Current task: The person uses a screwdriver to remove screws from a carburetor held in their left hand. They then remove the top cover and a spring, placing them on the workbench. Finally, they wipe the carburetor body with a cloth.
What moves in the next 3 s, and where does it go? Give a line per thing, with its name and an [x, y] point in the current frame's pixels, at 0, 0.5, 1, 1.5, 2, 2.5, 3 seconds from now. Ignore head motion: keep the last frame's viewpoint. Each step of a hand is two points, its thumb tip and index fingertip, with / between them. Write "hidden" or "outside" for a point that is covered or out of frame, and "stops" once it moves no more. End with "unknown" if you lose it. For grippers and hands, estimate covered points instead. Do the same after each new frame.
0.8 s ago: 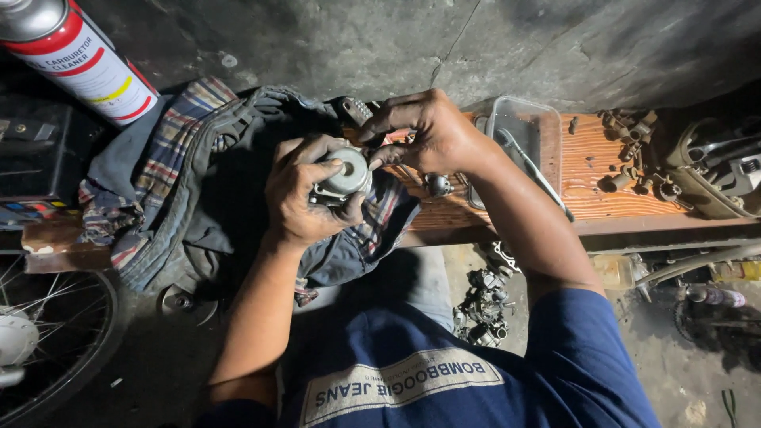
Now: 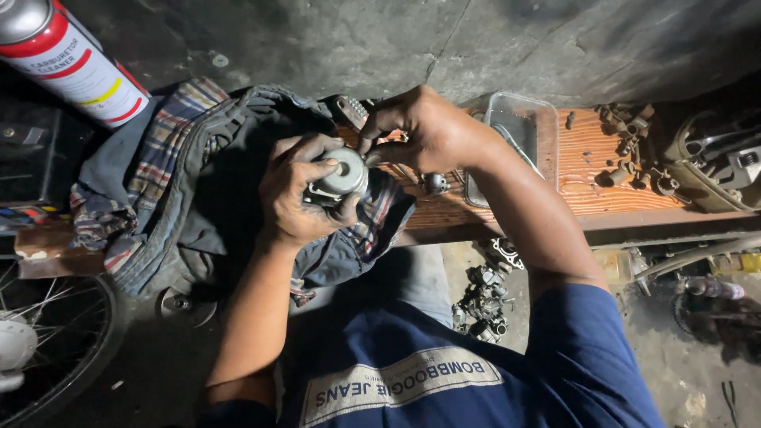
right hand: [359, 163]/[361, 151] [361, 168]/[366, 153] [359, 165]/[363, 160] [361, 165]/[369, 158] [363, 163]/[369, 154] [363, 169]/[372, 152] [416, 147]/[409, 140]

